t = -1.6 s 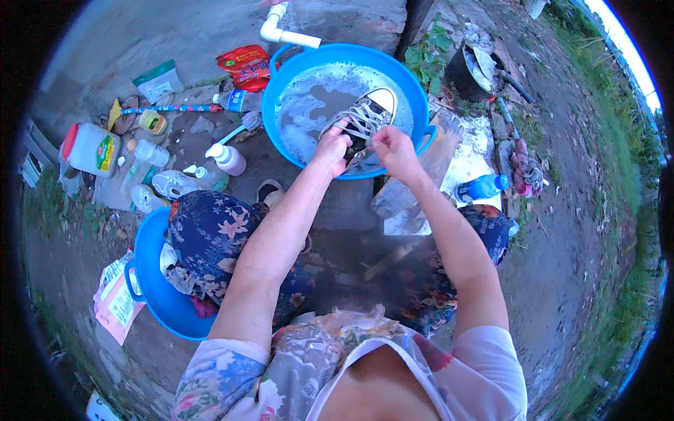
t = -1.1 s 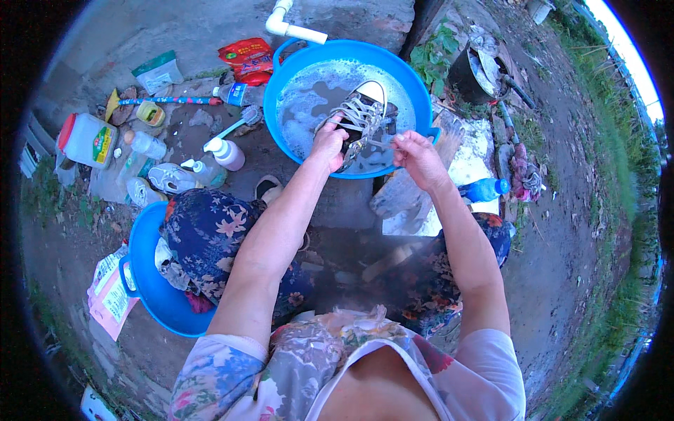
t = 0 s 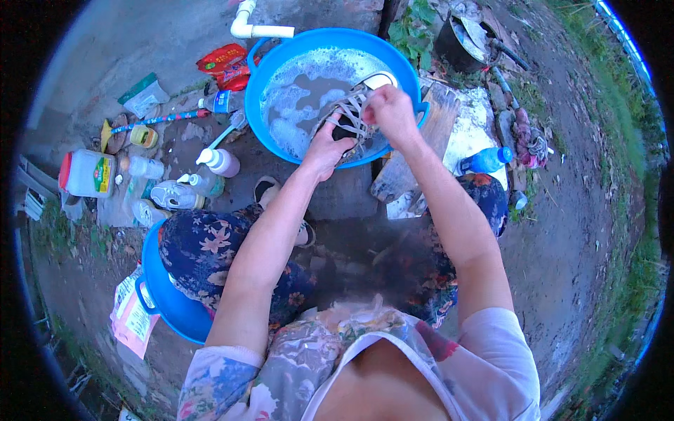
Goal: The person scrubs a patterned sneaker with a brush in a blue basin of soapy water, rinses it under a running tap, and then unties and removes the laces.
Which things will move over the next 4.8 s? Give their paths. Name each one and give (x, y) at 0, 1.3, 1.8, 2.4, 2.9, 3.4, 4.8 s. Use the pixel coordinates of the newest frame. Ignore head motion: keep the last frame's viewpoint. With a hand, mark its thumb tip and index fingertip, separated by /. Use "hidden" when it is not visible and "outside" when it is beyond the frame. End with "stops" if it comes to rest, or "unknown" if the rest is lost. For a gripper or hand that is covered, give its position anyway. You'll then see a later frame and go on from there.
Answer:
patterned sneaker with white toe cap: (353, 116) (369, 123) (372, 124) (374, 129) (369, 126) (360, 126) (363, 129)
white shoelace: (354, 114) (368, 111) (360, 115) (374, 122) (370, 119) (362, 136) (363, 131)
left hand: (357, 142)/(345, 111) (363, 148)/(363, 123) (359, 152)/(363, 133) (356, 154)/(357, 132) (354, 151)/(362, 137) (339, 122)/(352, 121) (342, 119)/(352, 132)
right hand: (372, 95)/(370, 102) (359, 137)/(353, 127) (359, 143)/(358, 139) (412, 65)/(417, 59) (355, 142)/(356, 138) (403, 182)/(397, 179) (345, 164)/(352, 167)

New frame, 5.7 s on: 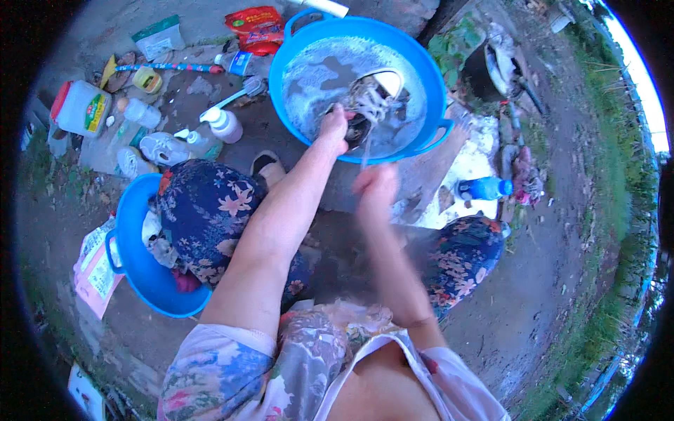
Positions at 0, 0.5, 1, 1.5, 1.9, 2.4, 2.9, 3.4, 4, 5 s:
patterned sneaker with white toe cap: (364, 105) (371, 132) (371, 128) (395, 117) (399, 118) (405, 134) (392, 141) (393, 140) (398, 138) (390, 140)
white shoelace: (368, 114) (383, 129) (377, 117) (398, 113) (408, 116) (416, 125) (395, 145) (399, 130) (404, 122) hidden
left hand: (335, 103)/(352, 114) (364, 127)/(368, 119) (360, 127)/(367, 116) (383, 114)/(383, 109) (393, 106)/(393, 102) (390, 119)/(393, 114) (389, 127)/(397, 129) (382, 132)/(388, 131) (387, 147)/(391, 140) (369, 147)/(368, 143)
right hand: (382, 162)/(375, 173) (401, 126)/(409, 125) (373, 122)/(374, 133) (397, 99)/(397, 103) (422, 85)/(425, 94) (451, 91)/(455, 87) (403, 127)/(404, 120) (407, 106)/(399, 86) (388, 138)/(390, 130) (384, 136)/(389, 132)

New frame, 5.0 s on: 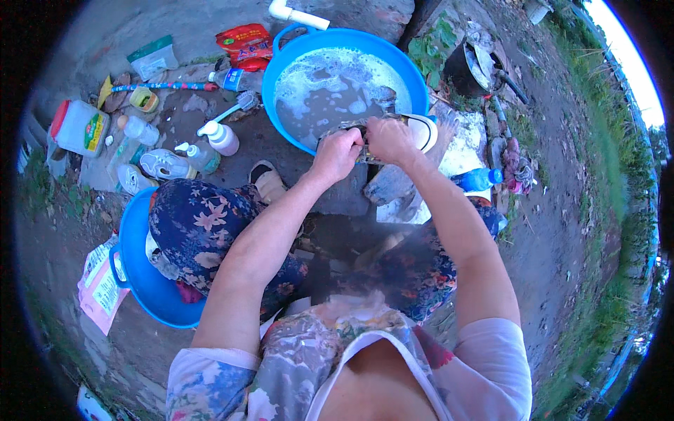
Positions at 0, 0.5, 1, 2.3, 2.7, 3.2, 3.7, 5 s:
patterned sneaker with white toe cap: (379, 139) (377, 140) (374, 140) (371, 127) (403, 125) (432, 181) (411, 185) (406, 184)
white shoelace: hidden hidden hidden (381, 158) (399, 127) (424, 175) (405, 170) (399, 181)
left hand: (359, 148)/(358, 143) (357, 140)/(357, 136) (356, 142)/(356, 137) (368, 137)/(378, 129) (388, 104)/(395, 90) (419, 186)/(420, 171) (400, 183)/(399, 176) (389, 188)/(392, 179)
right hand: (373, 137)/(377, 132) (372, 132)/(377, 130) (370, 137)/(376, 138) (395, 123)/(400, 136) (438, 111)/(438, 129) (445, 172)/(447, 185) (403, 193)/(396, 197) (408, 187)/(410, 183)

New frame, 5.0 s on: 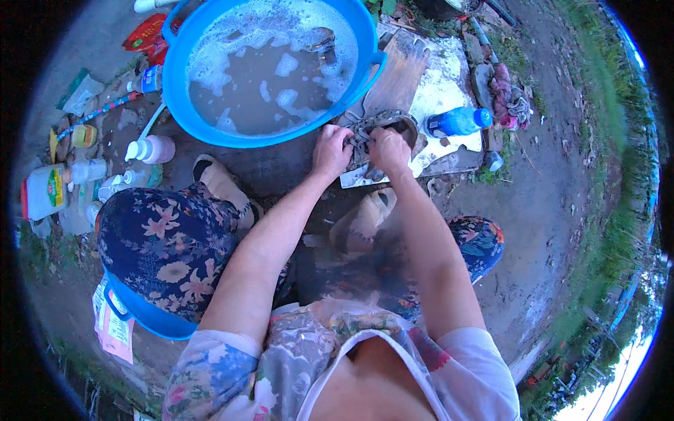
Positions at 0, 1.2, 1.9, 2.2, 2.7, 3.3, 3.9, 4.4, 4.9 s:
patterned sneaker with white toe cap: (369, 137) (368, 137) (383, 135) (384, 134) (358, 145) (366, 144) (356, 145) (351, 144) (355, 138)
white shoelace: (359, 135) (359, 122) (379, 123) (367, 117) (390, 132) (375, 138) (379, 117) stops
left hand: (348, 145)/(349, 135) (371, 138)/(366, 139) (367, 111)/(368, 97) (370, 146)/(371, 127) (342, 148)/(349, 145) (359, 138)/(366, 134) (359, 148)/(366, 143) (355, 153)/(363, 150) (371, 154)/(358, 150)
right hand: (371, 140)/(374, 134) (396, 149)/(391, 143) (389, 144)/(384, 138) (382, 120)/(384, 127) (441, 92)/(434, 96) (383, 133)/(378, 129) (372, 129)/(373, 127) (367, 137)/(367, 135) (367, 135)/(376, 137)

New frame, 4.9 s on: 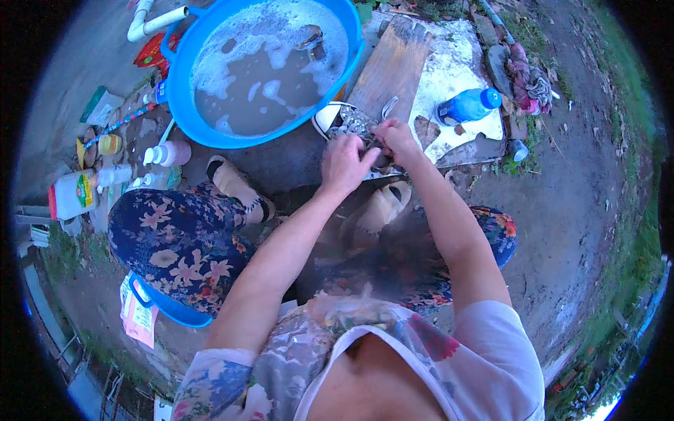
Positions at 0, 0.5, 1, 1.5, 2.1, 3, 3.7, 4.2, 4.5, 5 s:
patterned sneaker with white toe cap: (358, 133) (360, 148) (361, 144) (370, 135) stops
white shoelace: (383, 114) (379, 132) (369, 122) (372, 119) (375, 111) (366, 129) (369, 129) (359, 135) (365, 125) (365, 121)
left hand: (372, 148)/(360, 144) (352, 171)/(344, 178) (354, 160)/(349, 152) (360, 147)/(357, 136) (374, 143)/(369, 135) (339, 149)/(338, 147) (377, 150)/(374, 153) (332, 151)/(330, 141) (351, 148)/(353, 141) (364, 150)/(364, 150)
right hand: (372, 129)/(382, 131) (394, 107)/(400, 104) (372, 166)/(380, 151) (401, 137)/(398, 133) (400, 135)/(398, 132) (399, 134)/(400, 131) (398, 125)/(402, 133) (402, 120)/(406, 130) (399, 119)/(402, 126) (379, 144)/(383, 146)

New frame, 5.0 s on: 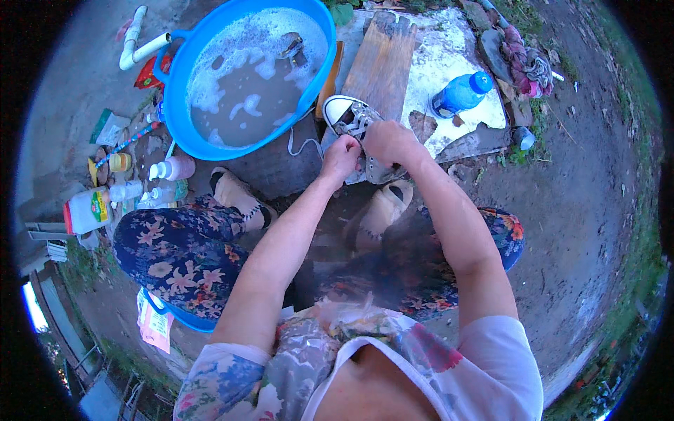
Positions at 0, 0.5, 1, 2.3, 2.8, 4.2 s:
patterned sneaker with white toe cap: (361, 133) (364, 123) (380, 112) stops
white shoelace: (356, 120) (354, 136) (339, 153) (363, 106) (378, 110) (379, 106)
left hand: (359, 150)/(360, 150) (355, 184)/(349, 193) (391, 124)/(381, 108) (367, 127)/(366, 119) (364, 131)/(362, 125) (381, 134)/(370, 127)
right hand: (373, 142)/(377, 144) (376, 108)/(376, 115) (388, 102)/(384, 106) (383, 107)/(378, 97) (410, 79)/(410, 74) (387, 116)/(390, 121)

